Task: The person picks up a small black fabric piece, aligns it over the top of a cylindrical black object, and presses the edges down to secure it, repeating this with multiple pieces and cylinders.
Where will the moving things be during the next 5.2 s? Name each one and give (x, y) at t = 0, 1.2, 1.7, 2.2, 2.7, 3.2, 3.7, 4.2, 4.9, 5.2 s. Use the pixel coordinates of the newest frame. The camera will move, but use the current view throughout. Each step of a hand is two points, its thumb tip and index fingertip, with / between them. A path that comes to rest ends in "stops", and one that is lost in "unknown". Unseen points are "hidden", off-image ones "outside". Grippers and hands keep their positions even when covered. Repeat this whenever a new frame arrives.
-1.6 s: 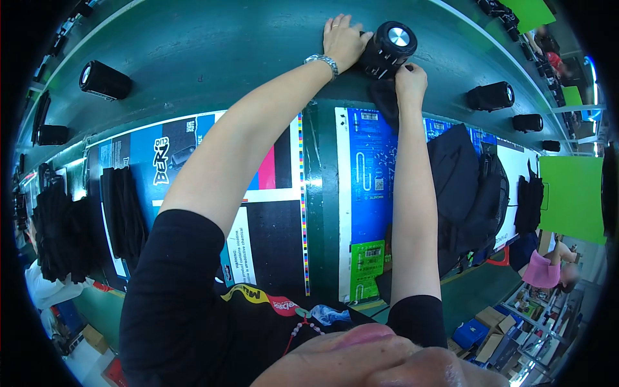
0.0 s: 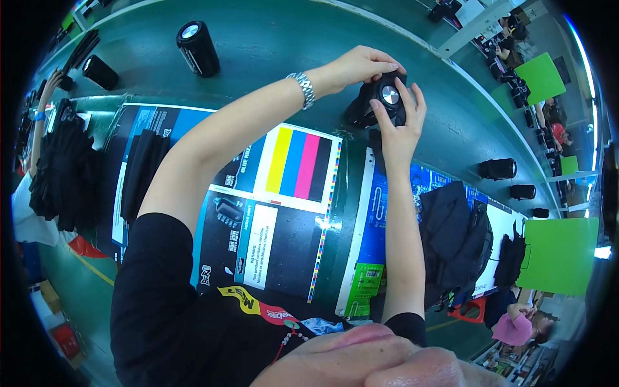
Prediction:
black cylindrical speaker: (377, 102) (384, 98) (394, 99) (404, 103) (438, 130) stops
black fabric sleeve: (379, 93) (397, 90) (401, 90) (401, 110) (435, 132) stops
black fabric sleeve: (375, 143) (409, 168) (389, 147) (385, 154) (405, 152) (389, 150) (292, 182) (290, 201) (319, 55) (340, 58)
black fabric sleeve: hidden hidden hidden hidden hidden (361, 205) (289, 220) (322, 230) (338, 105) (345, 100)
left hand: (396, 66)/(401, 69) (390, 63)/(391, 55) (387, 53)/(403, 77) (388, 79)/(384, 95) (371, 122)/(367, 117) (293, 172)/(303, 167) (275, 169)/(279, 165) (270, 164)/(291, 169) (303, 35)/(305, 31) (324, 45)/(329, 48)
right hand: (372, 104)/(401, 82) (399, 126)/(407, 109) (415, 67)/(404, 68) (410, 100)/(404, 94) (464, 125)/(442, 125) (371, 174)/(379, 154) (299, 177)/(297, 170) (313, 186)/(316, 180) (349, 54)/(353, 55) (360, 63)/(356, 63)

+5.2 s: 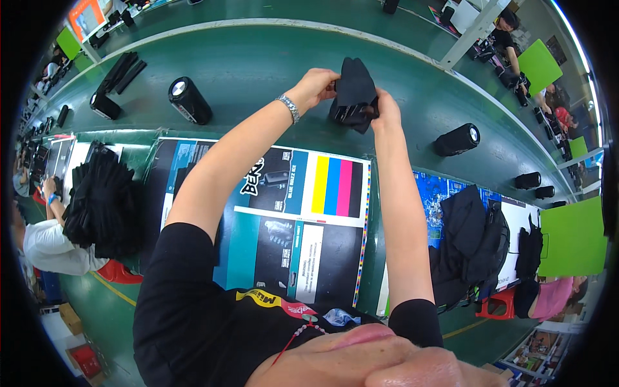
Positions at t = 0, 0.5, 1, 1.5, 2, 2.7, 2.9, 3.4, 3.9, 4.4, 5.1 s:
black cylindrical speaker: (349, 106) (349, 106) (368, 105) (388, 112) (359, 123) (354, 102) (400, 110) (447, 133) (442, 147) (447, 158) (447, 158)
black fabric sleeve: (355, 85) (360, 97) (365, 112) (378, 116) (368, 118) (367, 99) (393, 93) (420, 115) (440, 123) (428, 154) (428, 154)
black fabric sleeve: (364, 122) (376, 141) (369, 149) (361, 157) (366, 172) (387, 141) hidden hidden hidden (418, 133) (455, 167)
left hand: (340, 74)/(344, 76) (373, 78)/(373, 86) (355, 87)/(352, 82) (359, 66)/(391, 88) (337, 71)/(380, 77) (309, 101)/(330, 99) (319, 76)/(329, 79) (383, 87)/(377, 92) (398, 98)/(398, 97) (395, 64)/(407, 76) (370, 97)/(378, 105)
right hand: (373, 87)/(369, 87) (380, 100)/(378, 106) (377, 117)/(380, 121) (394, 115)/(380, 107) (394, 114)/(371, 123) (374, 97)/(400, 95) (373, 107)/(401, 87) (374, 106)/(394, 105) (380, 106)/(394, 106) (435, 98)/(425, 102) (485, 153)/(467, 145)

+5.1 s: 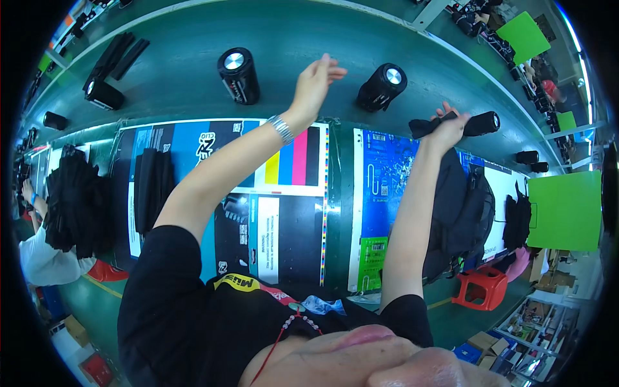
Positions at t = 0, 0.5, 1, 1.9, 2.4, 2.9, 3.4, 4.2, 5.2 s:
black cylindrical speaker: (238, 76) (238, 76) (238, 76) (238, 76) (238, 76) (238, 76) (322, 83) (350, 89) (332, 74)
black fabric sleeve: (428, 125) (264, 169) (254, 184) (268, 171) (302, 68) (324, 62) (336, 75) (347, 94) (332, 72)
left hand: (323, 54)/(336, 63) (254, 157)/(260, 150) (241, 149)/(247, 138) (249, 158)/(263, 153) (288, 46)/(294, 43) (309, 48)/(310, 55) (338, 54)/(340, 61) (356, 63)/(352, 45) (344, 48)/(334, 37)
right hand: (462, 109)/(441, 101) (299, 135)/(266, 137) (258, 170)/(249, 163) (274, 160)/(270, 148) (333, 59)/(328, 58) (345, 62)/(340, 66) (357, 75)/(356, 80) (363, 92)/(365, 94) (320, 77)/(343, 64)

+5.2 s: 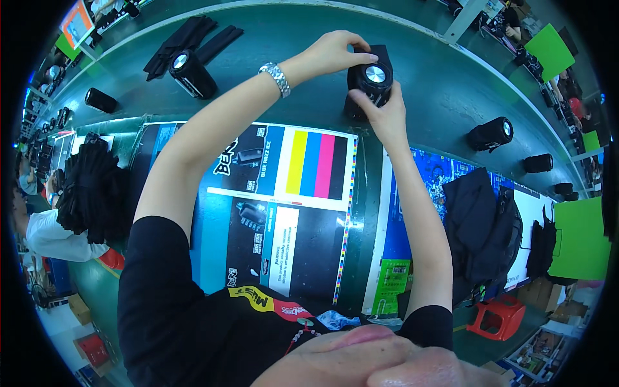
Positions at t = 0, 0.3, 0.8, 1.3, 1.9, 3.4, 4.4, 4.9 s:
black cylindrical speaker: (368, 89) (376, 92) (386, 104) (386, 104) (391, 103) (402, 128) stops
black fabric sleeve: (368, 87) (378, 83) (400, 96) (366, 145) (398, 93) (398, 131) stops
bundle of black fabric sleeves: (178, 44) (178, 44) (178, 44) (178, 44) (178, 44) (178, 44) (167, 88) (153, 165)
left hand: (382, 62)/(371, 50) (391, 62)/(374, 63) (415, 58)/(407, 55) (384, 82)/(396, 85) (379, 41)/(402, 62) (208, 82)/(204, 71) (162, 54)/(161, 41) (167, 200)/(137, 182)
right hand: (356, 91)/(380, 79) (373, 88)/(384, 86) (415, 83)/(396, 80) (432, 93)/(416, 90) (423, 93)/(401, 79) (452, 97)/(439, 95) (349, 106)/(344, 108) (239, 70)/(257, 49)

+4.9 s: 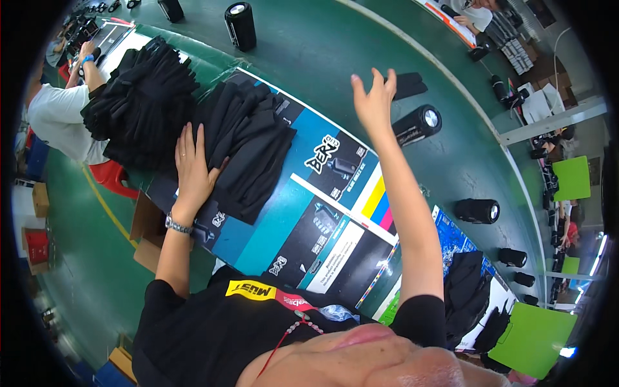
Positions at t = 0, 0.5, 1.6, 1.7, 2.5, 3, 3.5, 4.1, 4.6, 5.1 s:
black cylindrical speaker: (417, 126) (417, 126) (417, 126) (417, 126) (417, 126) (417, 126) (417, 126) (417, 126) (478, 191) (479, 181)
black fabric sleeve: (408, 85) (362, 128) (402, 245) (404, 244) (413, 282) (443, 204) (454, 155) (454, 166) (447, 177) (453, 163)
left hand: (222, 158)/(200, 123) (224, 163)/(205, 102) (406, 214)/(408, 222) (402, 220)/(405, 224) (417, 263)/(415, 263) (448, 190)/(448, 190) (453, 142)/(449, 144) (476, 155)/(471, 164) (453, 158)/(451, 149) (448, 124)/(463, 138)
right hand: (359, 80)/(381, 72) (381, 124)/(384, 111) (429, 238)/(428, 231) (422, 244)/(425, 236) (442, 283)/(433, 275) (466, 199)/(464, 195) (469, 161)/(466, 161) (469, 174)/(462, 173) (460, 187)/(454, 185) (472, 181)/(455, 167)

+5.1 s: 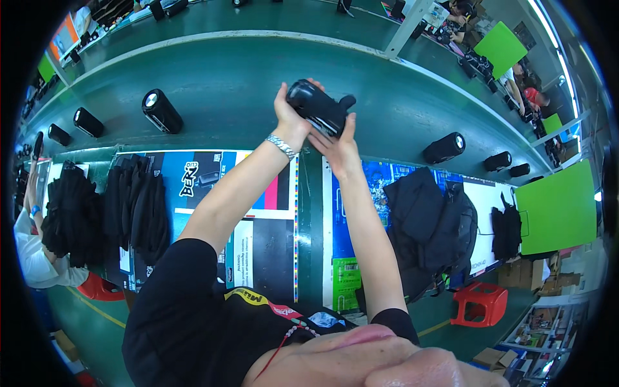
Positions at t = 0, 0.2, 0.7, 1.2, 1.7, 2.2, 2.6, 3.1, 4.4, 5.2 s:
black cylindrical speaker: (317, 107) (337, 107) (343, 112) (364, 115) (375, 118) (388, 121) (385, 122) (380, 128) (399, 146) (399, 146)
black fabric sleeve: (324, 109) (333, 98) (339, 115) (350, 109) (359, 110) (375, 116) (380, 117) (379, 133) (396, 149) (396, 149)
few black fabric sleeves: hidden hidden hidden hidden hidden hidden hidden hidden (219, 199) (270, 208)
left hand: (292, 80)/(316, 80) (274, 87)/(289, 87) (347, 90)/(342, 91) (354, 88)/(346, 84) (369, 91)/(346, 93) (386, 101)/(376, 97) (375, 83)/(387, 94) (366, 100)/(368, 107) (197, 177)/(200, 169) (257, 209)/(245, 184)
right hand: (352, 113)/(331, 112) (339, 102)/(344, 99) (336, 107)/(360, 105) (331, 109)/(353, 103) (349, 109)/(366, 106) (369, 104)/(369, 100) (411, 95)/(382, 94) (401, 115)/(392, 114) (228, 184)/(229, 172) (293, 180)/(291, 179)

